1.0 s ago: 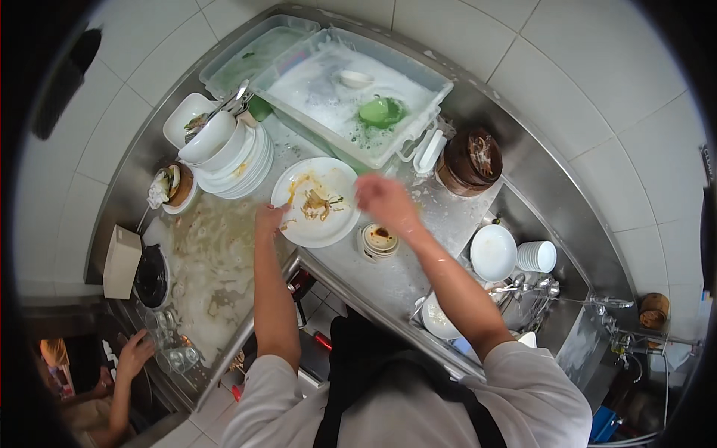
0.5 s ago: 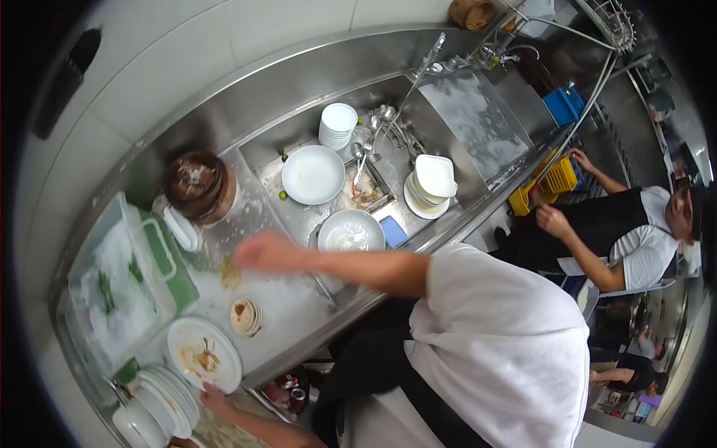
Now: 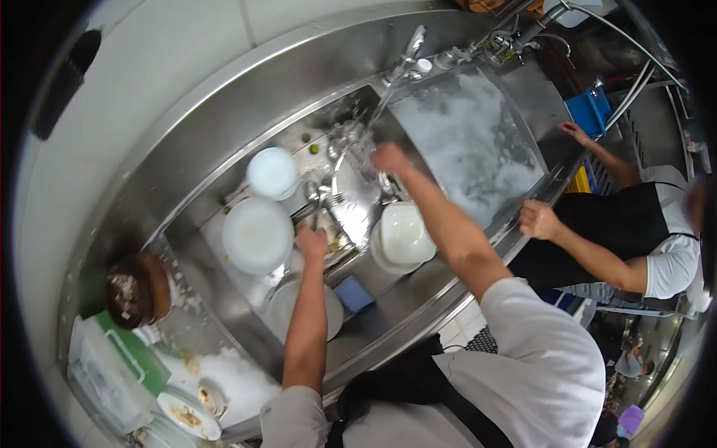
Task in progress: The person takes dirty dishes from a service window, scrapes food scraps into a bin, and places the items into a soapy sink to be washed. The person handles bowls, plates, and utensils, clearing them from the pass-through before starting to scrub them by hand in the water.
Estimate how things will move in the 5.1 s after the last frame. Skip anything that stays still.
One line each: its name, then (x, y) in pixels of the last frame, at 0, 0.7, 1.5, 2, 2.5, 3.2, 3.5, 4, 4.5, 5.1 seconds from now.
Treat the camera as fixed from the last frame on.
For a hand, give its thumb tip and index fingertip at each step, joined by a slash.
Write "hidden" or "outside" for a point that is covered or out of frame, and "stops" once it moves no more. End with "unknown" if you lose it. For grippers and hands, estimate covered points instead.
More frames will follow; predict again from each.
bunch of metal spoons and forks: (318, 199) (359, 149) (351, 153) (362, 154) (329, 208) (96, 414) hidden hidden hidden hidden
bunch of metal spoons: (352, 141) (377, 148) (374, 155) (395, 173) (383, 104) (356, 222) (192, 398) hidden hidden hidden
left hand: (333, 228)/(324, 220) (356, 172)/(344, 165) (355, 176)/(336, 161) (370, 158)/(360, 158) (343, 198)/(346, 207) (84, 413)/(88, 415) (110, 436)/(109, 430) (132, 421)/(132, 420) (114, 368)/(107, 369) (184, 394)/(179, 381)
right hand: (387, 151)/(390, 148) (373, 169)/(382, 167) (372, 167)/(380, 169) (387, 181)/(391, 189) (379, 101)/(385, 105) (375, 223)/(384, 236) (189, 408)/(199, 413) (102, 380)/(98, 369) (263, 272)/(260, 265) (415, 74)/(406, 74)

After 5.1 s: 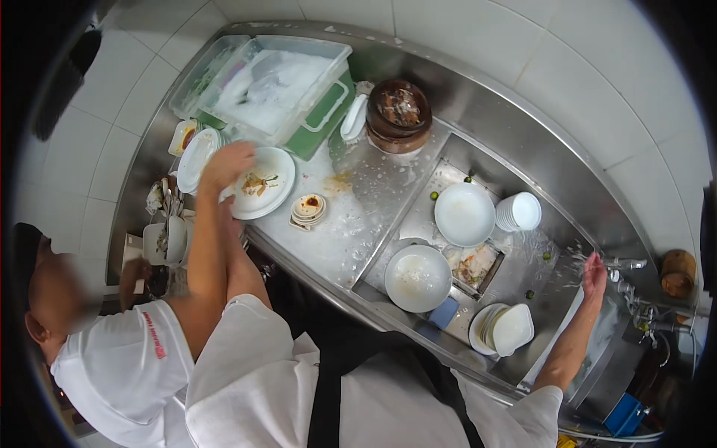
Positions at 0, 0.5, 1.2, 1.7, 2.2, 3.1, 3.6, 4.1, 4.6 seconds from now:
stack of small sauce dishes: (308, 209) (308, 209) (308, 209) (308, 209) (308, 209) (300, 199) (299, 210) (304, 218) (295, 216)
left hand: (255, 178)/(264, 169) (235, 192)/(234, 190) (160, 223)/(165, 205) (181, 223)/(195, 204) (207, 240)/(206, 230) (296, 215)/(296, 189) (296, 231)/(297, 198) (303, 233)/(305, 201) (285, 217)/(281, 204)
right hand: (597, 255)/(594, 249) (591, 229)/(586, 221) (578, 242)/(572, 235) (576, 246)/(572, 240) (573, 254)/(567, 249) (554, 248)/(549, 250) (603, 291)/(605, 290) (524, 244)/(527, 242) (499, 273)/(500, 273)

